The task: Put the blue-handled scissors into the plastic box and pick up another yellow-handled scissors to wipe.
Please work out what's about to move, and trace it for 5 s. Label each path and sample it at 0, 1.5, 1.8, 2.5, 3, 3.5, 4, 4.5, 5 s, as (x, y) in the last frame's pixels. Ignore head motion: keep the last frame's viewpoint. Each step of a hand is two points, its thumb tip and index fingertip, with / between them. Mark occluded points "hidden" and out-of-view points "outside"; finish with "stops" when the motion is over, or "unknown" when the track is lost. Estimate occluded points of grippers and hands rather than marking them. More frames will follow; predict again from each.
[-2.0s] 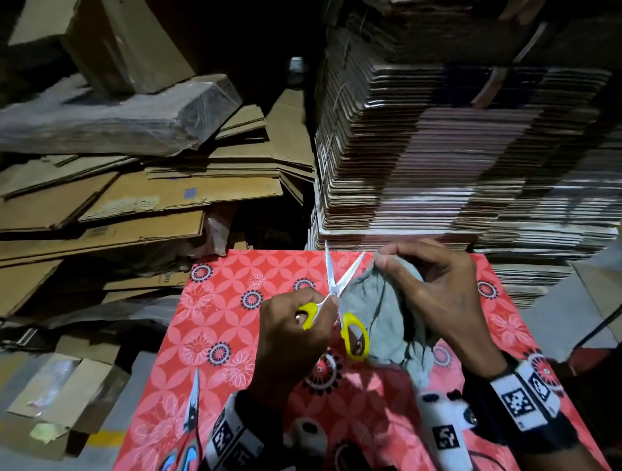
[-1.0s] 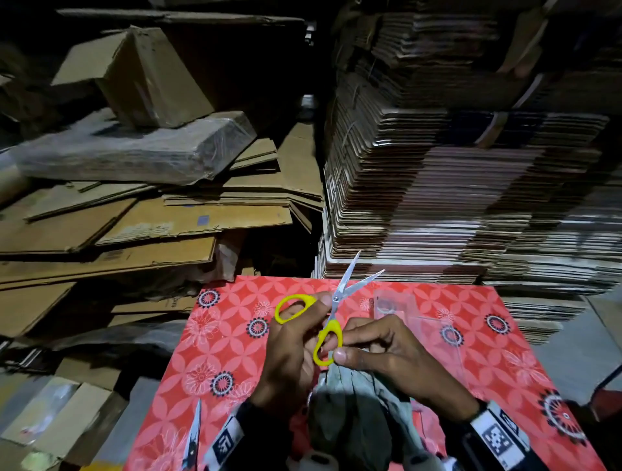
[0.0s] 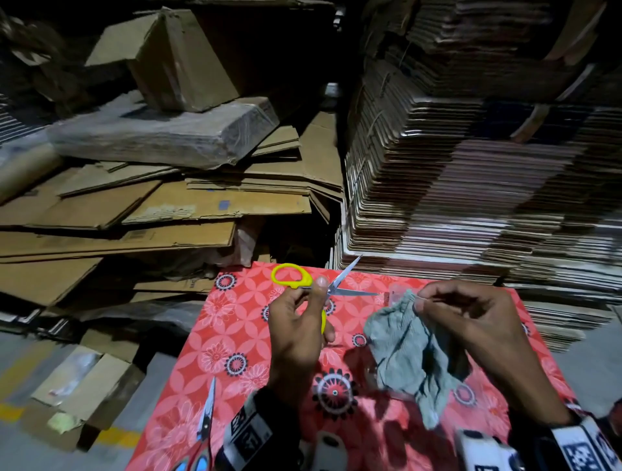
yellow-handled scissors: (329, 290) (348, 304) (352, 308) (350, 310) stops
grey-green cloth: (415, 350) (368, 359) (380, 359) (376, 363) (377, 358) (381, 356) (382, 349) (376, 361) (395, 346)
left hand: (320, 278)/(326, 302) (346, 296)/(345, 320) (349, 299)/(349, 320) (346, 299)/(344, 326) (349, 300)/(348, 324) (344, 300)/(344, 322) (340, 298)/(343, 323) (340, 296)/(343, 321) (339, 298)/(342, 327)
right hand: (417, 308)/(422, 303) (364, 309)/(357, 311) (373, 302)/(368, 307) (371, 305)/(365, 312) (375, 305)/(368, 303) (377, 301)/(369, 302) (381, 293)/(374, 288) (365, 310)/(357, 307) (391, 283)/(385, 277)

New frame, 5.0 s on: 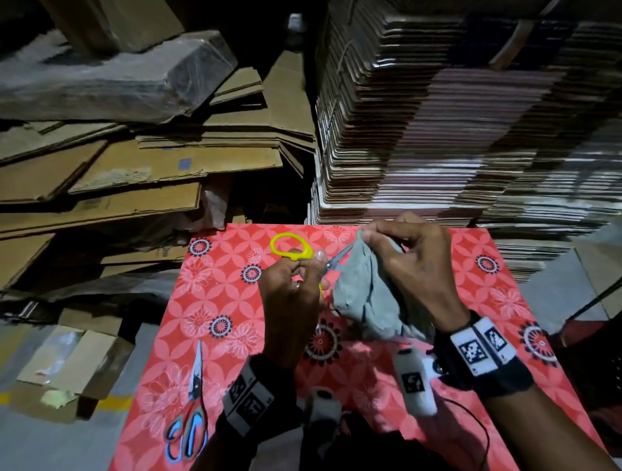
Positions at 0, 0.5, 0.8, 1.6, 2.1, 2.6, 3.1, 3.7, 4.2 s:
yellow-handled scissors: (327, 266) (322, 263) (304, 254) (302, 249) (316, 244) (318, 254) (323, 246) (324, 242) (331, 249)
grey-green cloth: (374, 293) (376, 291) (376, 283) (362, 287) (348, 287) (348, 314) (352, 310) stops
left hand: (315, 251)/(320, 280) (311, 248)/(316, 279) (292, 242)/(304, 272) (292, 239)/(300, 268) (301, 233)/(310, 268) (310, 240)/(314, 270) (306, 233)/(312, 265) (304, 229)/(321, 273) (316, 234)/(329, 272)
right hand: (368, 231)/(362, 225) (371, 228)/(370, 226) (392, 224)/(392, 222) (370, 240)/(385, 228) (335, 238)/(333, 231) (331, 258)/(328, 263) (345, 257)/(337, 257) (340, 252)/(338, 249) (348, 244)/(347, 255)

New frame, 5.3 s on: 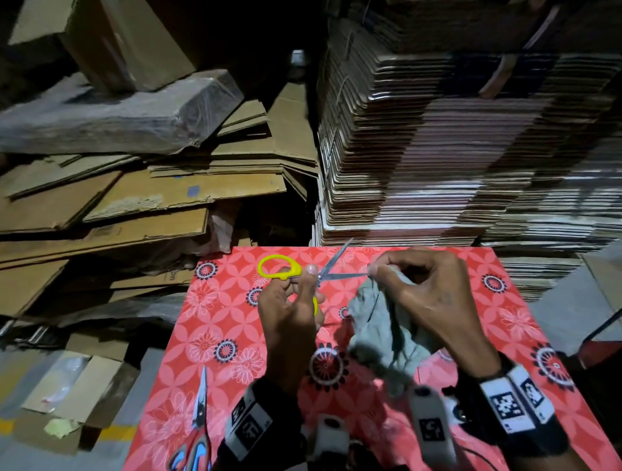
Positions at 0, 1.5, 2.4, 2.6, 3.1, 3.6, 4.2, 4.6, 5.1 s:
grey-green cloth: (387, 330) (355, 329) (381, 303) (379, 295) (368, 310) (344, 312) (364, 317) (351, 327) (360, 325)
left hand: (311, 264)/(312, 296) (319, 271)/(322, 313) (318, 265)/(320, 309) (309, 264)/(309, 303) (298, 256)/(311, 292) (296, 253)/(322, 288) (308, 254)/(319, 297) (311, 256)/(319, 298) (314, 259)/(322, 297)
right hand: (375, 270)/(375, 275) (347, 272)/(340, 272) (381, 235)/(378, 236) (391, 225)/(389, 221) (355, 253)/(347, 243) (338, 263)/(331, 259) (352, 259)/(345, 256) (333, 286)/(326, 285) (343, 268)/(336, 267)

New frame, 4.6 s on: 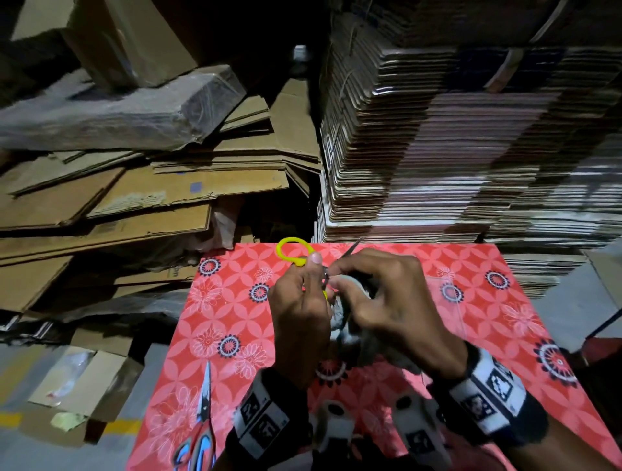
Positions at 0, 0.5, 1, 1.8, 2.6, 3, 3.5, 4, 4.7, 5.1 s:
yellow-handled scissors: (325, 275) (330, 275) (330, 279) (326, 276) (311, 269) (316, 277) (317, 273) (324, 282) (333, 280) (332, 277)
grey-green cloth: (355, 322) (364, 320) (367, 319) (361, 324) (353, 304) (354, 312) (374, 297) (377, 308) (375, 313) (368, 308)
left hand: (315, 252)/(323, 294) (318, 254)/(326, 293) (318, 258)/(322, 298) (311, 257)/(321, 294) (289, 253)/(305, 282) (299, 255)/(310, 294) (293, 256)/(305, 286) (307, 258)/(316, 297) (312, 263)/(323, 291) (307, 262)/(322, 292)
right hand: (337, 281)/(330, 280) (347, 263)/(340, 262) (348, 263)/(343, 262) (343, 269)/(339, 269) (339, 259)/(333, 253) (358, 240)/(354, 237) (367, 232)/(369, 220) (358, 248)/(351, 232) (365, 242)/(375, 233) (370, 234)/(386, 227)

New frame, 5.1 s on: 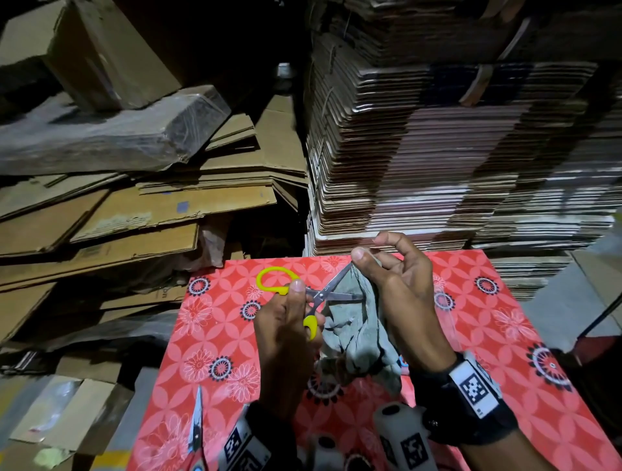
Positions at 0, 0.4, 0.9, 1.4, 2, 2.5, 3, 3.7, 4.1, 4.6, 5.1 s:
yellow-handled scissors: (319, 296) (319, 293) (299, 290) (307, 291) (294, 288) (292, 286) (293, 283) (327, 276) (317, 279) (308, 286) (298, 288)
grey-green cloth: (357, 325) (356, 323) (372, 313) (371, 314) (379, 319) (378, 343) (379, 346) (376, 363) (363, 370) (372, 379) (387, 311)
left hand: (293, 282)/(310, 311) (296, 276)/(313, 313) (269, 278)/(290, 308) (280, 277)/(298, 309) (267, 276)/(297, 307) (263, 276)/(291, 303) (268, 277)/(301, 292) (316, 309)/(292, 261) (314, 288)/(334, 289) (296, 275)/(314, 295) (289, 275)/(297, 298)
right hand: (355, 251)/(370, 243) (361, 245)/(382, 246) (358, 235)/(351, 237) (343, 246)/(340, 248) (366, 238)/(369, 257) (343, 279)/(345, 287) (358, 255)/(350, 294) (339, 286)/(344, 309) (326, 291)/(327, 311) (326, 303)/(331, 314) (387, 272)/(390, 257)

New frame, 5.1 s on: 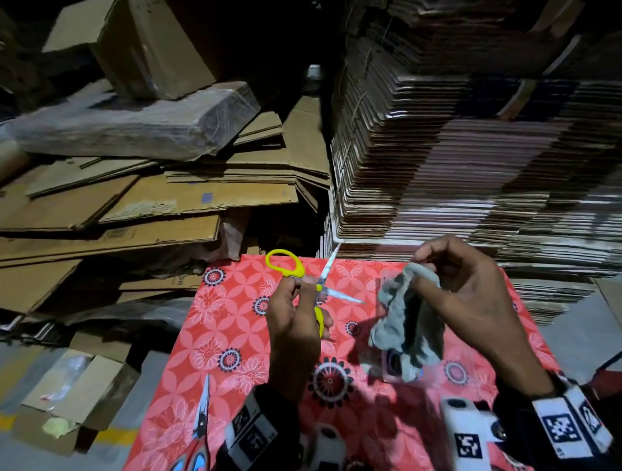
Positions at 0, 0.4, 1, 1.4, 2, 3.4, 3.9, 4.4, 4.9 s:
yellow-handled scissors: (319, 287) (336, 289) (344, 307) (346, 298) (349, 307) (334, 295) (331, 296) (333, 299) (343, 304)
grey-green cloth: (408, 320) (367, 338) (369, 351) (371, 341) (372, 346) (379, 357) (373, 332) (361, 344) (369, 362)
left hand: (311, 274)/(318, 297) (335, 286)/(336, 304) (336, 300)/(333, 323) (341, 287)/(338, 308) (339, 300)/(339, 321) (335, 290)/(329, 299) (326, 287)/(332, 318) (326, 290)/(322, 318) (330, 295)/(330, 324)
right hand: (411, 281)/(416, 266) (357, 298)/(355, 287) (363, 301)/(368, 302) (367, 294)/(364, 287) (377, 285)/(371, 283) (419, 285)/(385, 267) (357, 279)/(364, 270) (347, 301)/(345, 283) (361, 300)/(356, 292)

